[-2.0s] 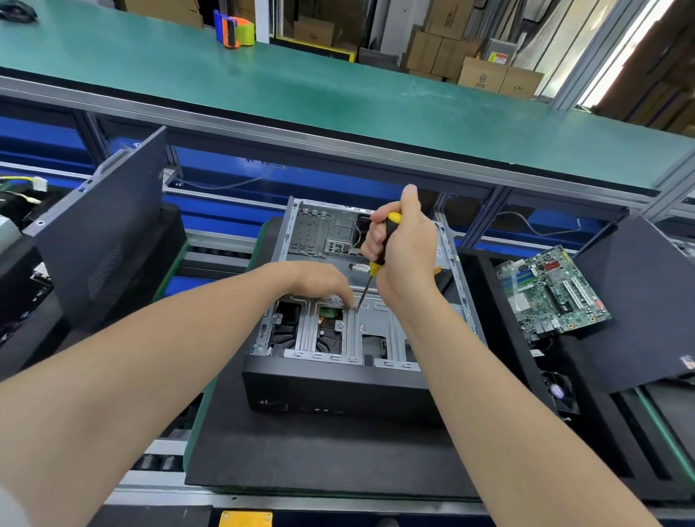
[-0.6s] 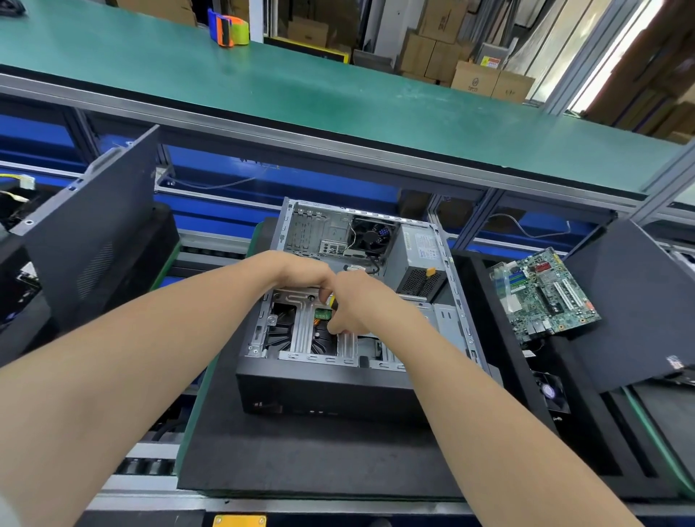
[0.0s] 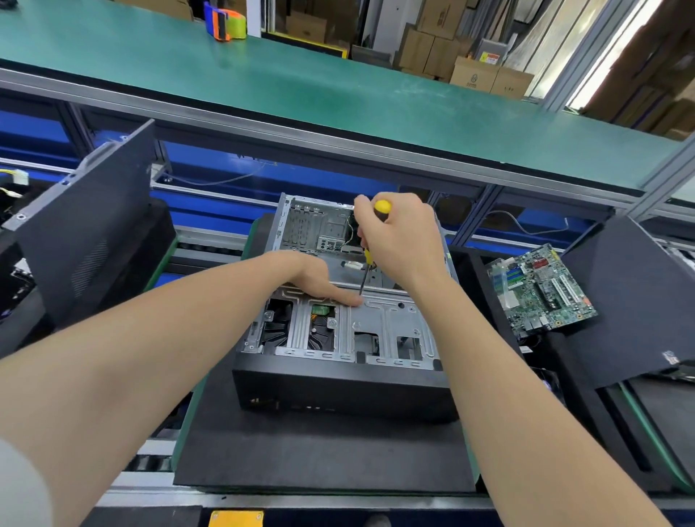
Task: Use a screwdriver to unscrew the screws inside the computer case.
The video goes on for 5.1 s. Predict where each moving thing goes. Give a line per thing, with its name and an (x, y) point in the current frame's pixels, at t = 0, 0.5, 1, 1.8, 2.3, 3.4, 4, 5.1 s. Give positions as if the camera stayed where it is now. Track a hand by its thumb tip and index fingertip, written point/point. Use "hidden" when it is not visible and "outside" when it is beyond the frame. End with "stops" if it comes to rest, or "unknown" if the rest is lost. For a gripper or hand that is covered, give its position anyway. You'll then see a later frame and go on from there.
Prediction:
yellow and black screwdriver: (370, 250) (354, 266) (350, 274) (344, 275) (345, 278) (340, 275) (345, 278) (350, 278)
left hand: (367, 304)/(317, 303) (335, 322)/(320, 311) (332, 323)/(326, 310) (331, 321)/(332, 300) (331, 322)/(327, 294) (331, 324)/(334, 307) (329, 319)/(331, 308) (333, 322)/(328, 313)
right hand: (363, 199)/(371, 237) (351, 220)/(358, 252) (347, 230)/(354, 261) (325, 246)/(348, 250) (333, 266)/(351, 263) (327, 238)/(354, 246) (358, 269)/(341, 280) (342, 273)/(345, 272)

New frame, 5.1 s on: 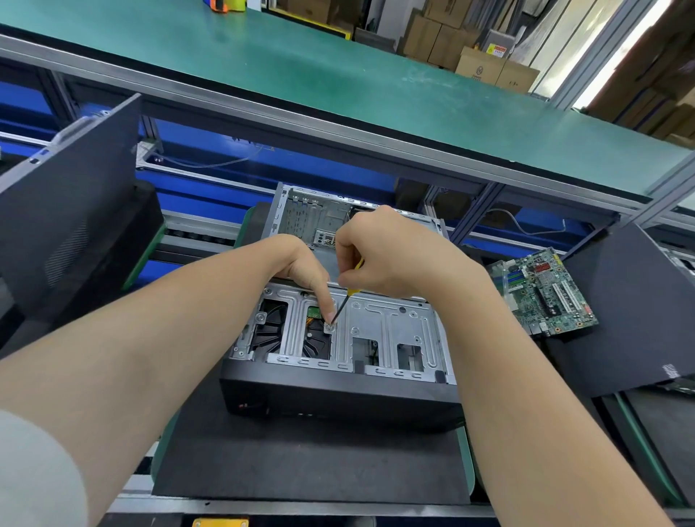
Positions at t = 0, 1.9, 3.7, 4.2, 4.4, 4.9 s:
yellow and black screwdriver: (353, 283) (341, 277) (325, 310) (325, 314) (332, 295) (359, 261)
left hand: (331, 327)/(324, 313) (327, 321)/(341, 304) unknown
right hand: (343, 276)/(347, 275) (327, 223)/(335, 243) (330, 325)/(342, 310) (329, 328)/(341, 314) (333, 309)/(346, 302) (350, 213)/(372, 245)

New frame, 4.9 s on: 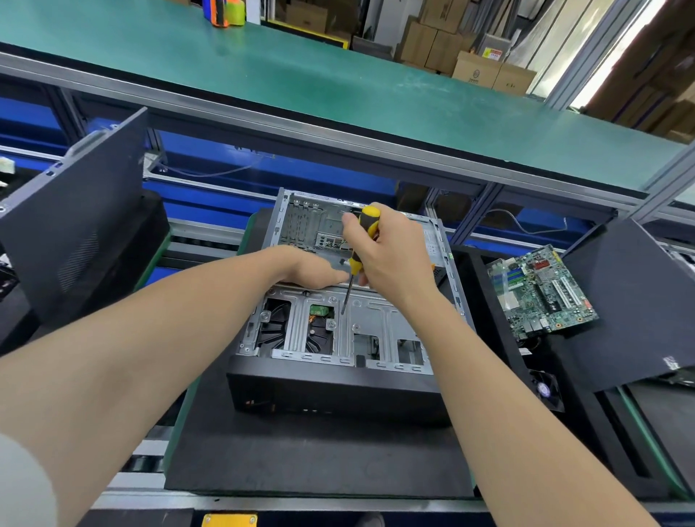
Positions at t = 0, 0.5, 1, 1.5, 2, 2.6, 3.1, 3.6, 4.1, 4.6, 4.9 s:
yellow and black screwdriver: (357, 259) (360, 258) (350, 266) (351, 269) (346, 271) (334, 264) (341, 267) (341, 267) (342, 269) (349, 270) (359, 263)
left hand: (354, 277)/(334, 279) (321, 324)/(309, 324) (323, 324)/(311, 326) (325, 325)/(311, 328) (331, 325)/(327, 311) unknown
right hand: (348, 213)/(369, 243) (356, 213)/(373, 245) (346, 227)/(360, 253) (347, 229)/(361, 253) (331, 246)/(351, 261) (325, 255)/(324, 239) (321, 229)/(334, 246) (355, 203)/(330, 233) (350, 197)/(329, 236) (368, 192)/(339, 232) (373, 180)/(344, 227)

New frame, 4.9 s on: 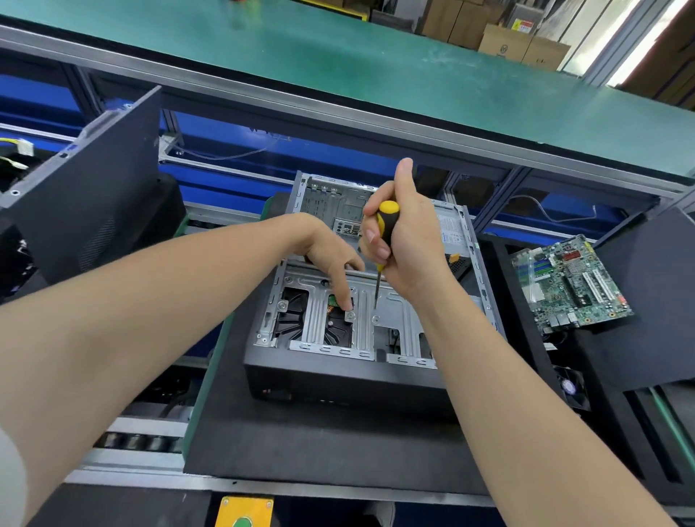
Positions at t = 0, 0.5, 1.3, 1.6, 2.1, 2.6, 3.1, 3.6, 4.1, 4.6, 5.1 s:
yellow and black screwdriver: (382, 253) (366, 284) (344, 300) (346, 299) (380, 264) (446, 247) (605, 288) (569, 382) (587, 373) (542, 246) (328, 235)
left hand: (352, 308)/(360, 270) (348, 309)/(368, 289) (341, 316)/(359, 315) (343, 316)/(362, 314) (363, 275)/(370, 270) (408, 256)/(408, 259) (558, 290)/(558, 303) (534, 387)/(528, 393) (558, 353)/(562, 354) (478, 288)/(509, 288) (271, 267)/(305, 286)
right hand: (401, 163)/(368, 214) (351, 313)/(359, 308) (352, 312)/(360, 301) (351, 316)/(362, 304) (369, 285)/(394, 278) (416, 252)/(419, 257) (568, 289)/(571, 295) (562, 396)/(556, 396) (570, 354)/(559, 353) (556, 196)/(556, 208) (318, 187)/(341, 195)

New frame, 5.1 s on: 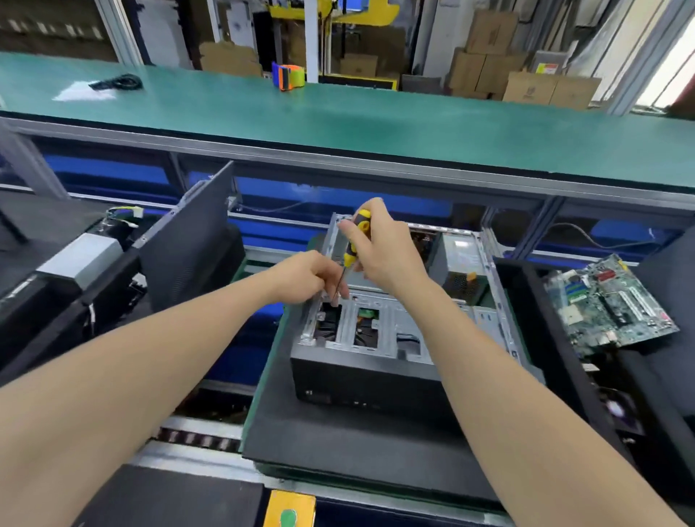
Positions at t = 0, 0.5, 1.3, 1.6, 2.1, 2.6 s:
yellow and black screwdriver: (351, 254) (329, 267) (322, 271) (319, 268) (318, 264) hidden
left hand: (310, 284)/(336, 299) (296, 287)/(328, 301) (329, 280)/(320, 289) (333, 281)/(320, 288) (335, 282)/(322, 279) (341, 289)/(342, 279)
right hand: (341, 220)/(359, 225) (318, 239)/(335, 240) (315, 243)/(312, 249) (310, 227)/(323, 253) (305, 231)/(308, 242) (345, 225)/(321, 240)

